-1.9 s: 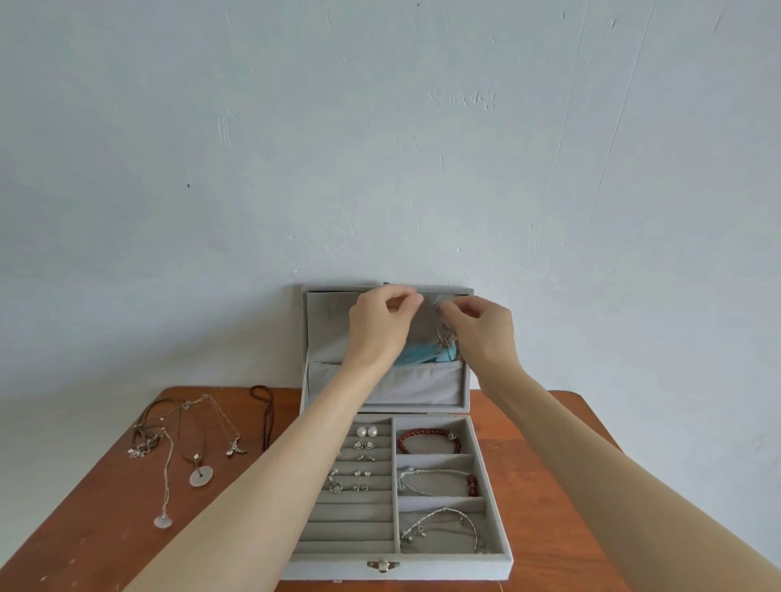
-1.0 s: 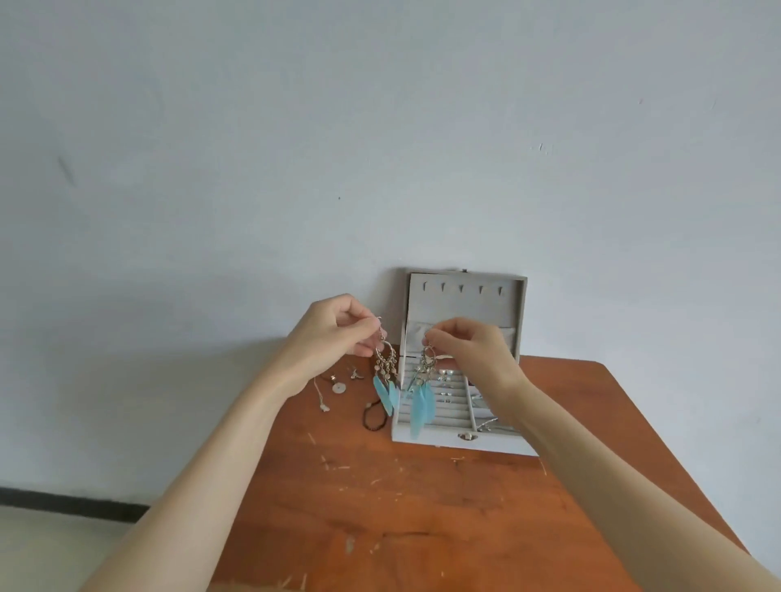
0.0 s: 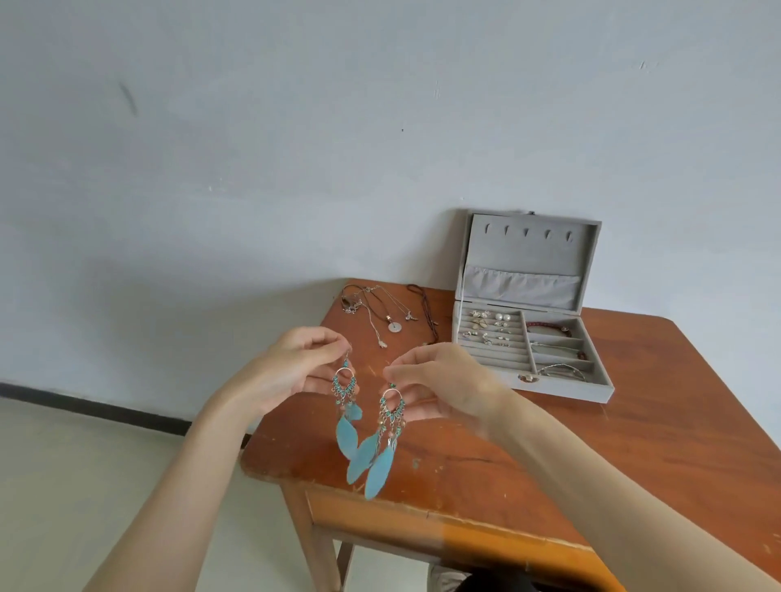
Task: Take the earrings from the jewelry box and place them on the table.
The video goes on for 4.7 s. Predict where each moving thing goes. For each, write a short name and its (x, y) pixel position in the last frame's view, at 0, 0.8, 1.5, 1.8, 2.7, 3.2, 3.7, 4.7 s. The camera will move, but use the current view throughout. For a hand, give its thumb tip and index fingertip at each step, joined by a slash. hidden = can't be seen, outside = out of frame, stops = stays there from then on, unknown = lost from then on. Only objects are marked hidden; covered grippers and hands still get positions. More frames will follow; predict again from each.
blue feather earring: (347, 410) (333, 373) stops
blue feather earring: (383, 439) (356, 374) (361, 366) stops
gold flower stud earring: (475, 314) (475, 314) (475, 314) hidden hidden hidden hidden (389, 351)
gold flower stud earring: (484, 315) (484, 315) (484, 315) hidden hidden hidden (487, 319) (400, 352)
left hand: (349, 346)/(353, 354) (337, 327)/(339, 332) (349, 319)/(352, 315) (419, 324)/(420, 314) (472, 307)/(473, 303) (478, 303)/(477, 300) (473, 304)/(476, 303) (388, 340)/(395, 341)
right hand: (381, 376)/(385, 380) (360, 339)/(357, 345) (381, 329)/(379, 325) (456, 328)/(450, 323) (488, 311)/(487, 307) (495, 310)/(490, 309) (494, 314)/(488, 314) (403, 339)/(397, 343)

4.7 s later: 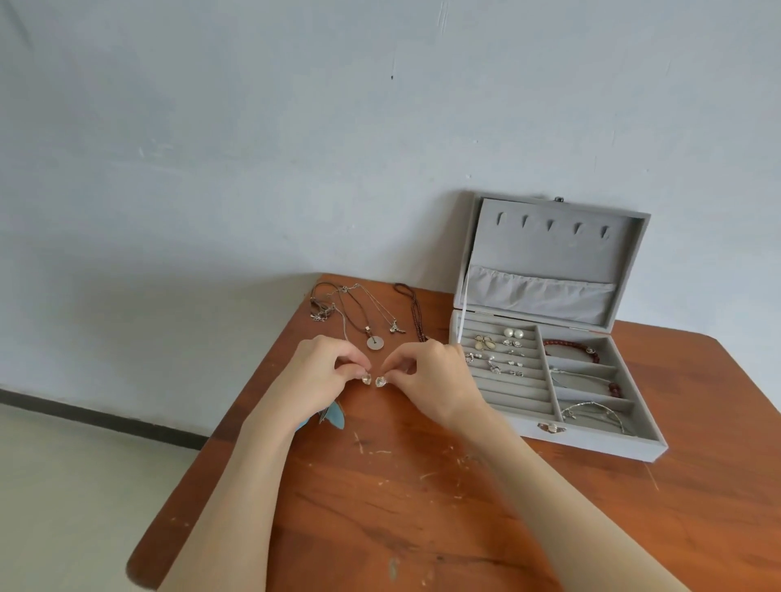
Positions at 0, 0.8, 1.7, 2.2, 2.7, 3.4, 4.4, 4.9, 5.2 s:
gold flower stud earring: (381, 382) hidden (395, 391) stops
pearl stud earring: (508, 332) (508, 332) (417, 331) (362, 330) (377, 366) (352, 376) stops
pearl stud earring: (519, 333) (519, 333) (458, 342) (420, 347) (414, 360) (369, 376) stops
left hand: (366, 363)/(376, 366) (450, 328)/(459, 325) (517, 318)/(508, 316) (369, 330)/(367, 327) (385, 367)/(380, 365) (356, 378)/(360, 372) (425, 346)/(435, 335) (482, 329)/(486, 321) (483, 334)/(478, 330)
right hand: (386, 364)/(378, 368) (524, 325)/(514, 319) (519, 326)/(517, 322) (420, 345)/(418, 345) (412, 358)/(407, 355) (369, 363)/(360, 357) (491, 332)/(478, 329) (495, 331)/(478, 321) (487, 333)/(484, 334)

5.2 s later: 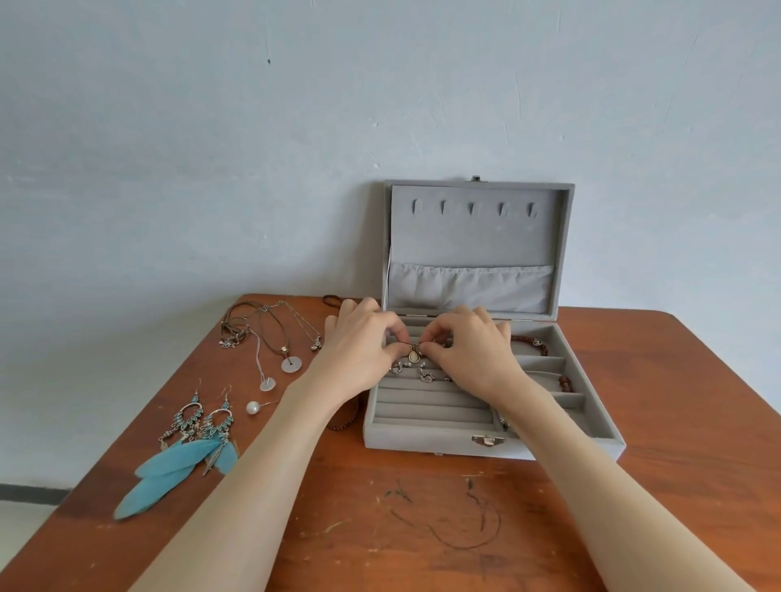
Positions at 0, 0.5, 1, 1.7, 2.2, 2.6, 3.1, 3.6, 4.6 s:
cream teardrop earring: (414, 354) (417, 336) (285, 438) (262, 448) stops
small silver stud earring: (442, 345) (442, 345) (442, 345) (442, 345) (442, 345) (442, 345) hidden hidden (305, 439)
small silver stud earring: (452, 345) (452, 345) (452, 345) (452, 345) (452, 345) (452, 345) hidden hidden (320, 443)
left hand: (414, 338)/(409, 335) (387, 324)/(385, 328) (255, 423)/(263, 428) (247, 413)/(256, 411) (306, 384)/(319, 378) (421, 331)/(431, 329) (451, 334)/(449, 332) (445, 332)/(452, 328) (306, 425)/(304, 414)
right hand: (418, 337)/(416, 338) (422, 329)/(417, 330) (290, 421)/(274, 426) (271, 405)/(258, 410) (334, 376)/(329, 374) (459, 340)/(445, 330) (451, 343)/(447, 343) (460, 335)/(456, 337) (317, 439)/(316, 439)

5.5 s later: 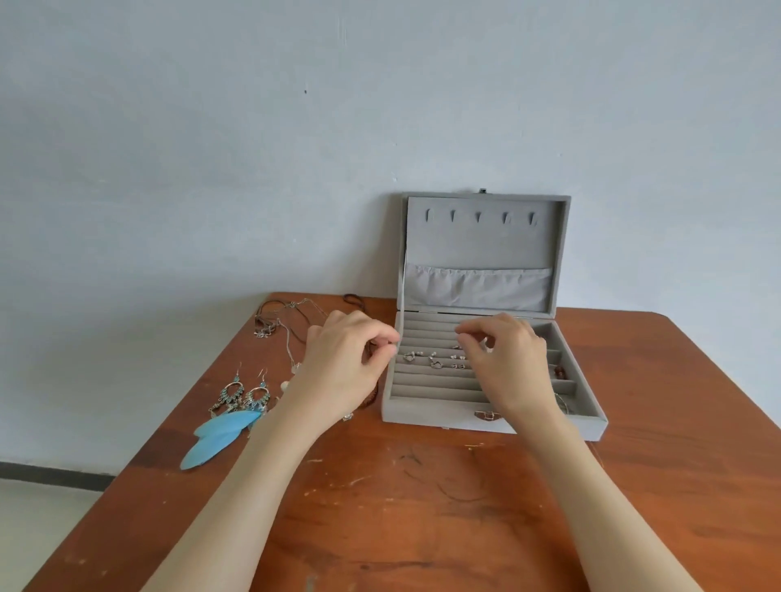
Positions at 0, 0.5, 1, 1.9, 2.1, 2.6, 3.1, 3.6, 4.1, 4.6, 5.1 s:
silver ring drop earring: (412, 356) (412, 356) (412, 356) (412, 356) (412, 356) (412, 356) (412, 356) (412, 356) (412, 356) (393, 370) (370, 388)
left hand: (394, 336)/(402, 332) (451, 331)/(459, 329) (456, 335)/(454, 337) (447, 329)/(450, 328) (421, 314)/(427, 311) (282, 434)/(287, 433) (283, 430)/(293, 423) (297, 446)/(297, 429) (397, 348)/(403, 334) (427, 344)/(420, 338) (420, 335)/(423, 333)
right hand: (462, 330)/(452, 330) (472, 342)/(452, 333) (469, 344)/(464, 344) (469, 333)/(464, 336) (460, 335)/(457, 336) (309, 434)/(305, 434) (299, 436)/(295, 431) (333, 445)/(329, 420) (448, 336)/(439, 331) (441, 346)/(430, 346) (442, 340)/(435, 342)

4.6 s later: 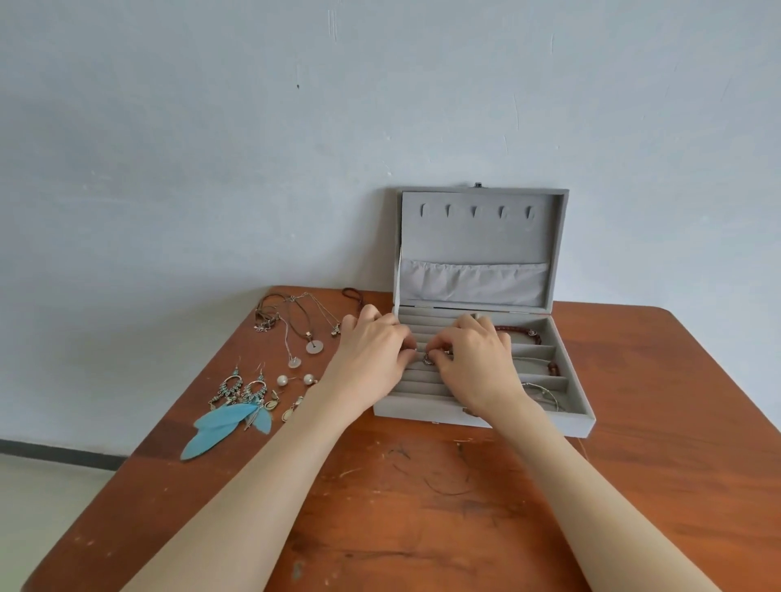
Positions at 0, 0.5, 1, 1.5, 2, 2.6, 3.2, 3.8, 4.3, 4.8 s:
silver ring drop earring: (384, 366) (360, 383) (331, 405) (318, 452) (324, 442) hidden hidden hidden (318, 437) (318, 437)
silver ring drop earring: (428, 359) (427, 358) (376, 410) (338, 463) (338, 448) hidden hidden hidden hidden hidden
left hand: (420, 340)/(414, 334) (413, 331)/(416, 329) (335, 370)/(336, 373) (319, 412)/(316, 417) (326, 404)/(323, 400) (426, 351)/(432, 332) (449, 341)/(448, 339) stops
right hand: (433, 342)/(424, 342) (435, 337)/(429, 337) (383, 390)/(365, 391) (346, 432)/(332, 436) (353, 416)/(343, 404) (469, 353)/(461, 348) (463, 345)/(452, 343) (461, 347)/(458, 337) (459, 346)/(457, 344) (456, 345)/(458, 345)

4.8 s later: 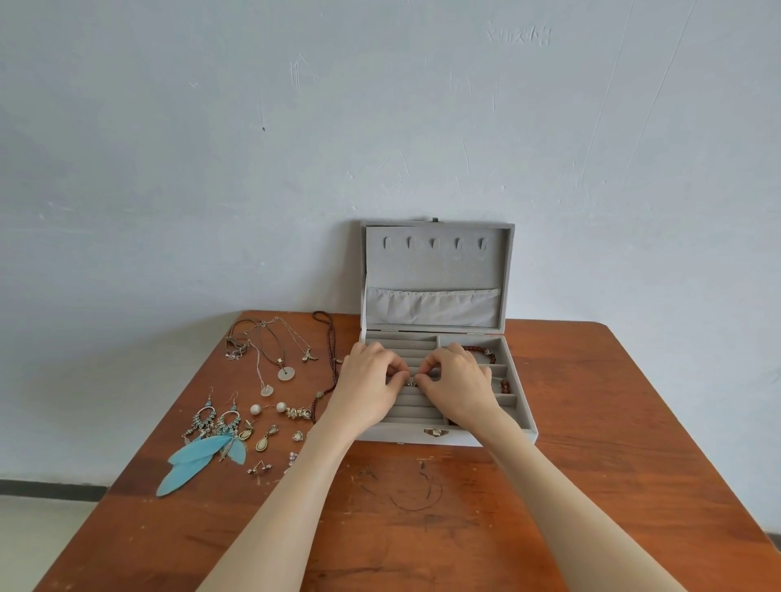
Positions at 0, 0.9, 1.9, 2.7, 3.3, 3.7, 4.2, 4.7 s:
small silver ball stud earring: hidden (364, 388) (252, 491) (245, 493) stops
small silver ball stud earring: hidden (397, 393) (261, 494) stops
left hand: (409, 364)/(408, 364) (362, 384)/(365, 383) (244, 480)/(247, 473) (390, 387)/(394, 365) (414, 379)/(406, 370) (417, 380)/(408, 365) (414, 379)/(407, 365) (408, 375)/(410, 367)
right hand: (419, 367)/(421, 367) (395, 390)/(400, 392) (258, 489)/(255, 481) (431, 390)/(426, 381) (422, 382)/(414, 369) (422, 380)/(417, 365) (421, 375)/(420, 374) (422, 375)/(424, 380)

